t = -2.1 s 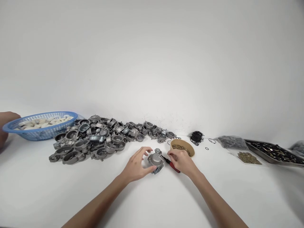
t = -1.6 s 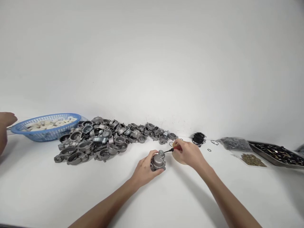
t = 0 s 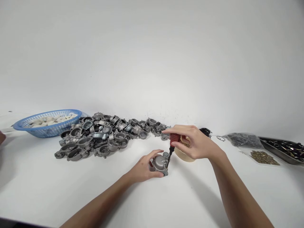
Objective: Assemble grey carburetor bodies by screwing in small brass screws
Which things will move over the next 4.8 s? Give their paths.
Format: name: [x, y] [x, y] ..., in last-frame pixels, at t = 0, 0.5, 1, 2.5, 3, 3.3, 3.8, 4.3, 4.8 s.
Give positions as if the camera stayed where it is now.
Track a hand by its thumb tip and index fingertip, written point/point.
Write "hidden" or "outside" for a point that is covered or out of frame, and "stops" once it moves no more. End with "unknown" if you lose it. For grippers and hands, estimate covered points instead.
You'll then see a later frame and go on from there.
red-handled screwdriver: [172, 146] [170, 146] [170, 146] [170, 147] [170, 147] [169, 143] [168, 142] [161, 144] [160, 144]
left hand: [163, 176]/[163, 151] [163, 175]/[163, 152] [163, 176]/[165, 154] [164, 175]/[167, 159] [164, 174]/[166, 157] [162, 169]/[162, 150] [162, 172]/[160, 151] stops
right hand: [172, 142]/[163, 134] [171, 145]/[161, 133] [171, 145]/[164, 134] [172, 146]/[166, 135] [171, 147]/[166, 136] [169, 141]/[165, 130] [170, 140]/[166, 124] [161, 143]/[158, 127] [162, 141]/[156, 127]

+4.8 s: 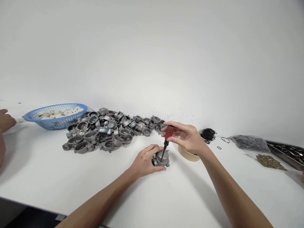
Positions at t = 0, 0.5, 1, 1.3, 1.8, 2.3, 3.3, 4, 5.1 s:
red-handled screwdriver: [167, 141] [165, 144] [171, 143] [184, 153] [185, 160] [184, 161] [183, 160] [183, 160] [174, 153]
left hand: [165, 168]/[164, 150] [164, 167]/[164, 150] [167, 168]/[163, 144] [162, 169]/[165, 147] [162, 168]/[166, 148] [160, 167]/[166, 151] [159, 167]/[164, 151] [159, 167]/[164, 151] [162, 166]/[167, 153]
right hand: [169, 139]/[164, 124] [169, 143]/[163, 131] [171, 138]/[172, 132] [187, 152]/[189, 149] [192, 156]/[191, 159] [192, 155]/[188, 155] [191, 156]/[186, 155] [189, 158]/[190, 159] [179, 156]/[175, 150]

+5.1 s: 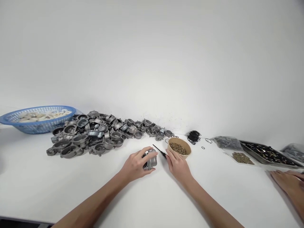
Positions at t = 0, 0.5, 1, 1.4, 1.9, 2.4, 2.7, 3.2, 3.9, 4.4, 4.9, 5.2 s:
red-handled screwdriver: [163, 154] [163, 158] [163, 158] [163, 158] [163, 158] [163, 158] [163, 156] [167, 152] [192, 140] [180, 146] stops
grey carburetor body with cover: [150, 159] [160, 167] [218, 151] [220, 154] stops
left hand: [152, 166]/[156, 154] [159, 172]/[165, 161] [151, 164]/[155, 161] [150, 165]/[153, 164] [149, 167]/[153, 166] [146, 157]/[148, 158] [148, 144]/[146, 147] [147, 155]/[147, 158] [152, 160]/[154, 162] [151, 159]/[152, 162] [149, 155]/[151, 158] [151, 159]/[152, 162]
right hand: [168, 157]/[164, 151] [156, 180]/[158, 156] [210, 146]/[223, 146] [213, 148]/[224, 154] [211, 146]/[225, 153] [212, 139]/[210, 136] [165, 157]/[166, 157] [171, 155]/[169, 155] [195, 143]/[196, 142] [187, 148]/[186, 147] stops

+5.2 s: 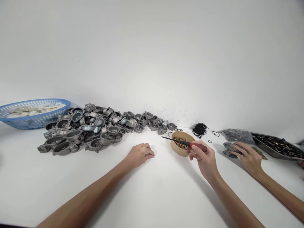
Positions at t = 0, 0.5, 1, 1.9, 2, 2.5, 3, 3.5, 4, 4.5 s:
red-handled screwdriver: [184, 142] [184, 146] [186, 149] [187, 149] [187, 149] [186, 149] [185, 149] [183, 148] stops
left hand: [153, 154]/[153, 157] [155, 144]/[154, 146] [158, 147]/[158, 147] [158, 149]/[158, 147] [158, 149]/[158, 147] [158, 149]/[158, 148] [158, 149]/[158, 148] [157, 148]/[157, 146] [156, 145]/[156, 143] [157, 145]/[156, 143]
right hand: [192, 145]/[191, 144] [194, 148]/[192, 146] [198, 152]/[195, 148] [201, 153]/[197, 147] [200, 152]/[197, 147] [199, 153]/[196, 148] [197, 153]/[194, 148] [195, 153]/[192, 148] [193, 152]/[188, 146] [193, 151]/[187, 146]

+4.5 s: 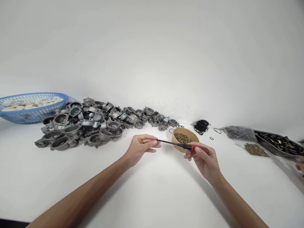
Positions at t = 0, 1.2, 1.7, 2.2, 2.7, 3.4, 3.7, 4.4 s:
red-handled screwdriver: [186, 146] [181, 146] [169, 149] [171, 157] [190, 167] stops
grey carburetor body with white float: hidden [100, 148] [100, 148] [97, 145] [104, 150] [146, 153] [147, 154] [146, 157]
grey carburetor cover: hidden hidden hidden hidden hidden hidden [102, 137] [115, 135]
left hand: [158, 141]/[157, 139] [95, 172]/[107, 160] [107, 152]/[112, 152] [125, 133]/[126, 130] [110, 153]/[107, 144] [146, 162]/[148, 142] [108, 139]/[108, 134] [120, 134]/[118, 134]
right hand: [196, 149]/[189, 144] [182, 150]/[180, 144] [171, 151]/[167, 146] [169, 153]/[165, 148] [154, 154]/[152, 154] [158, 156]/[154, 141] [152, 162]/[151, 142] [154, 156]/[156, 139]

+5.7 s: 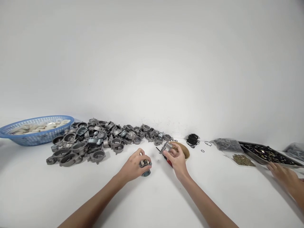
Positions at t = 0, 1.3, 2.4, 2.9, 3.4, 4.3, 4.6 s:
grey carburetor cover: [167, 149] [156, 156] [149, 159] stops
left hand: [150, 165]/[150, 163] [143, 163]/[145, 158] [143, 172]/[146, 152] [147, 172]/[149, 153] [147, 172]/[150, 153] [154, 165]/[155, 161] [155, 166]/[153, 163]
right hand: [165, 150]/[171, 143] [154, 162]/[158, 146] [150, 159]/[149, 152] [177, 153]/[180, 158] unknown

